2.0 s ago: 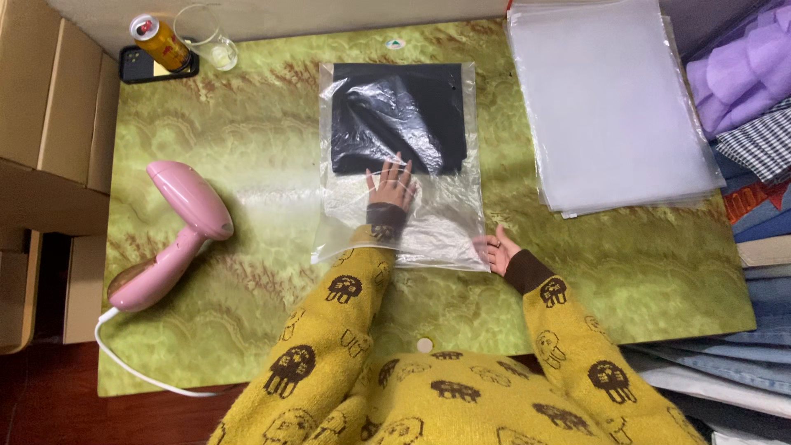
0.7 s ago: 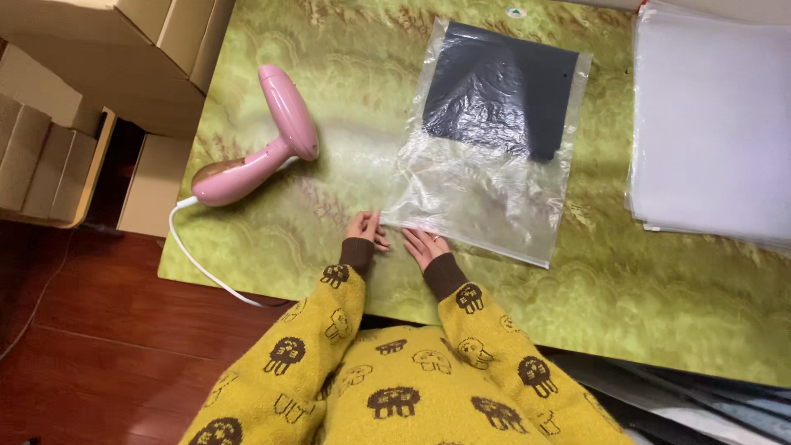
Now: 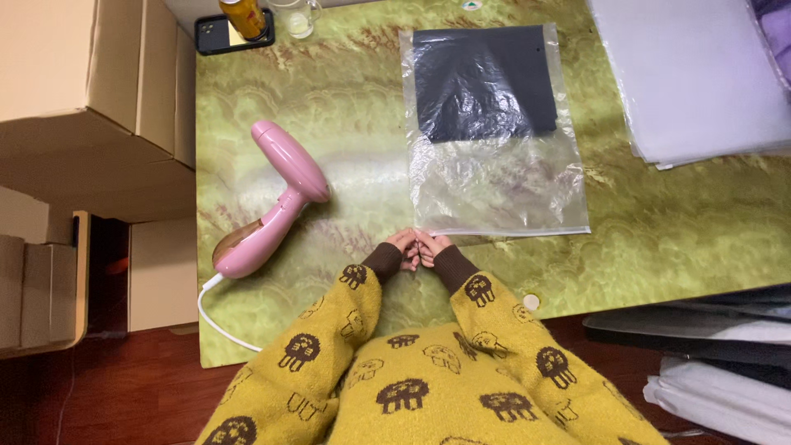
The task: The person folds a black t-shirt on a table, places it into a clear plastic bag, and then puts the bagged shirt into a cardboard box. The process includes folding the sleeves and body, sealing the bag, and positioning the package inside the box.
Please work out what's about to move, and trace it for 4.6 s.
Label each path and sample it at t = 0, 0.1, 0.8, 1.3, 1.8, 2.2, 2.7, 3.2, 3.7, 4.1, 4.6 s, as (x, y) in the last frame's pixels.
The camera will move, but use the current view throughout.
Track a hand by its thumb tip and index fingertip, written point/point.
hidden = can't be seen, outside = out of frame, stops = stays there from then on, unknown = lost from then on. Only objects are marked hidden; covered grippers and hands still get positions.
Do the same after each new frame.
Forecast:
left hand: (416, 233)/(418, 240) (419, 235)/(419, 241) (422, 220)/(420, 228) (412, 229)/(409, 240) (417, 234)/(416, 246) (413, 238)/(411, 252) (416, 241)/(414, 257) (409, 238)/(409, 253) (411, 230)/(406, 230) (403, 208)/(403, 215) (417, 168)/(410, 175)
right hand: (416, 230)/(421, 247) (417, 230)/(421, 246) (423, 227)/(422, 243) (415, 234)/(418, 244) (422, 243)/(429, 252) (430, 242)/(436, 251) (513, 243)/(518, 252) (589, 230)/(597, 238) (587, 201)/(579, 206) (583, 191)/(578, 196) (571, 153)/(566, 163)

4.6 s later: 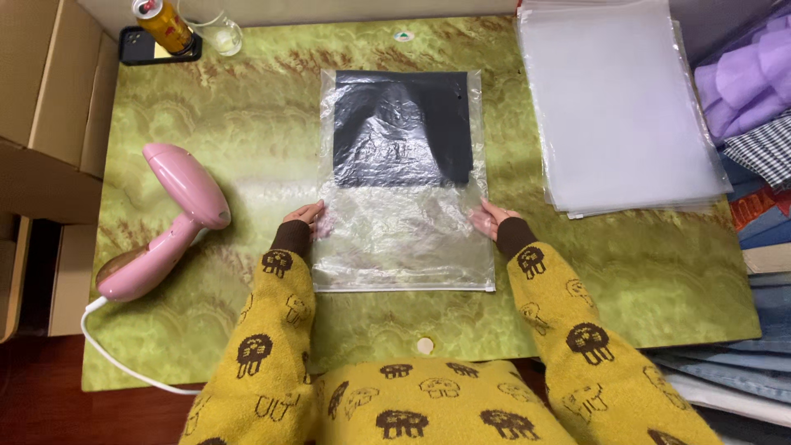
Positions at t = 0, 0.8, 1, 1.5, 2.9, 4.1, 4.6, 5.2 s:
black t-shirt in clear plastic bag: (403, 161) (402, 157) (403, 155) (407, 124) (408, 170) (408, 228) stops
left hand: (325, 200)/(323, 205) (322, 183)/(326, 188) (319, 174)/(322, 179) (303, 106)/(309, 111) (328, 207)/(328, 213) (377, 223)/(359, 205) (408, 238)/(401, 212) (363, 231)/(347, 210)
right hand: (480, 197)/(479, 206) (484, 181)/(481, 187) (490, 176)/(487, 180) (515, 106)/(514, 108) (492, 209)/(498, 214) (430, 244)/(448, 214) (413, 249)/(425, 212) (465, 241)/(480, 216)

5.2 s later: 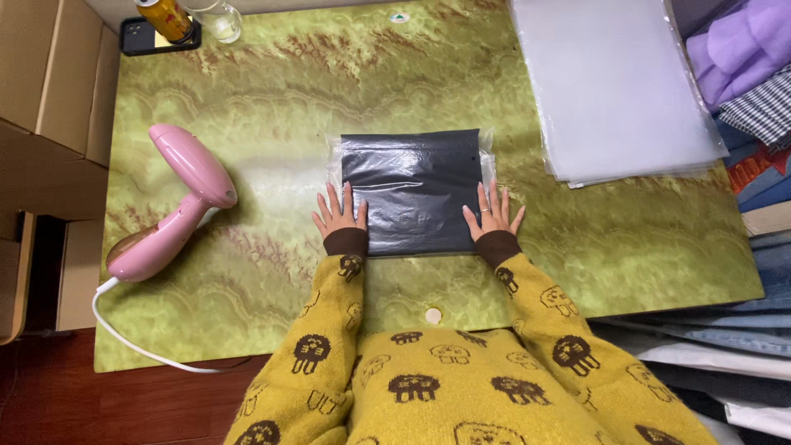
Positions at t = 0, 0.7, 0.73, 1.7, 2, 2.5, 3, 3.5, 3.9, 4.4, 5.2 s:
black t-shirt in clear plastic bag: (410, 193) (415, 193) (414, 193) (413, 196) (407, 181) (389, 110) (387, 75) (379, 76) stops
left hand: (365, 204)/(348, 185) (408, 167)/(398, 142) (403, 166)/(393, 142) (338, 211)/(329, 211) (333, 196)/(325, 195) (318, 128)/(309, 123) (320, 93)/(310, 90) (318, 138)/(313, 138) (325, 205)/(322, 208) (212, 311)/(211, 314) outside
right hand: (465, 210)/(480, 186) (445, 169)/(454, 142) (448, 169)/(458, 143) (493, 209)/(501, 205) (486, 190)/(494, 192) (466, 112)/(474, 120) (463, 81)/(469, 88) (481, 126)/(483, 134) (471, 195)/(474, 202) (380, 279)/(380, 286) outside

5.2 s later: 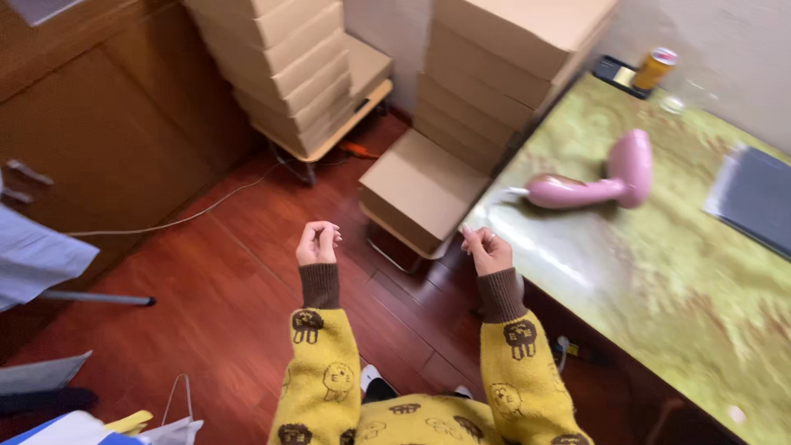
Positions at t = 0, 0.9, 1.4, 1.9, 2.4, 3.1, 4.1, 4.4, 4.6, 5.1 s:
brown cardboard box with hinged lid: (525, 25) (525, 25) (525, 25) outside outside (584, 31) outside outside outside outside
left hand: (330, 227)/(335, 230) (353, 78)/(355, 85) (428, 36)/(431, 44) outside outside (476, 24)/(462, 20) (713, 264)/(691, 247) outside/(782, 288) outside outside
right hand: (466, 228)/(470, 251) (480, 80)/(480, 102) (533, 83)/(526, 96) (565, 65)/(596, 82) (573, 57)/(593, 69) (594, 129)/(624, 147) outside outside outside outside

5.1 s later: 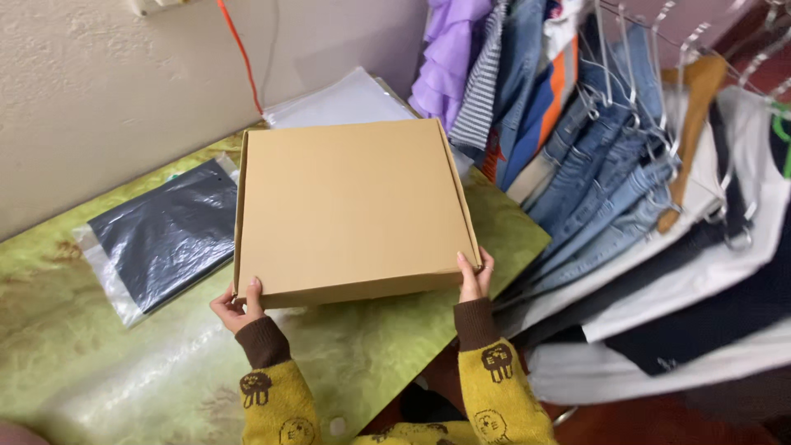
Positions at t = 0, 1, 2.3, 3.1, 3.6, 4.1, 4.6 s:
brown cardboard box with hinged lid: (352, 210) (384, 209) (404, 201) (386, 159) (376, 146) stops
left hand: (268, 275)/(242, 285) (334, 278)/(318, 284) (303, 189)/(295, 193) outside (236, 13)/(242, 13) (163, 144)/(180, 143) (99, 303)/(116, 298)
right hand: (458, 251)/(477, 245) (473, 218)/(485, 209) (509, 130)/(513, 120) outside (453, 14)/outside (455, 57)/(461, 50) (325, 171)/(326, 169)

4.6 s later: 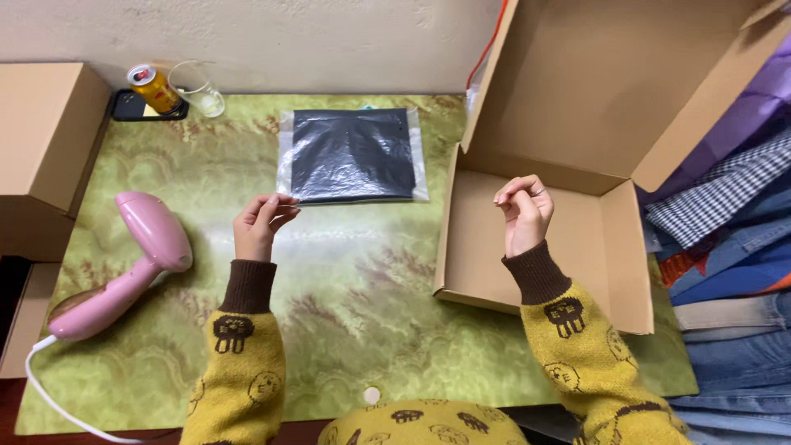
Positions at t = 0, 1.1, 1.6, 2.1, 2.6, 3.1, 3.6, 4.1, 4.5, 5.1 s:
black t-shirt in clear plastic bag: (352, 155) (355, 157) (333, 219) (328, 243) (327, 243) (460, 229) (548, 251) (540, 231) (535, 229) (514, 243)
left hand: (275, 197)/(286, 199) (292, 182)/(290, 188) (265, 251)/(263, 254) (252, 251)/(252, 254) (258, 229)/(256, 229) (366, 210)/(366, 211) (463, 219)/(456, 216) (474, 200)/(468, 203) (467, 210)/(455, 206) (437, 218)/(439, 203)
right hand: (507, 195)/(511, 194) (418, 200)/(438, 197) (400, 269)/(420, 261) (399, 246)/(416, 255) (397, 227)/(400, 233) (554, 238)/(554, 244) (633, 263)/(637, 263) (603, 235)/(610, 238) (601, 242)/(610, 245) (606, 267)/(603, 251)

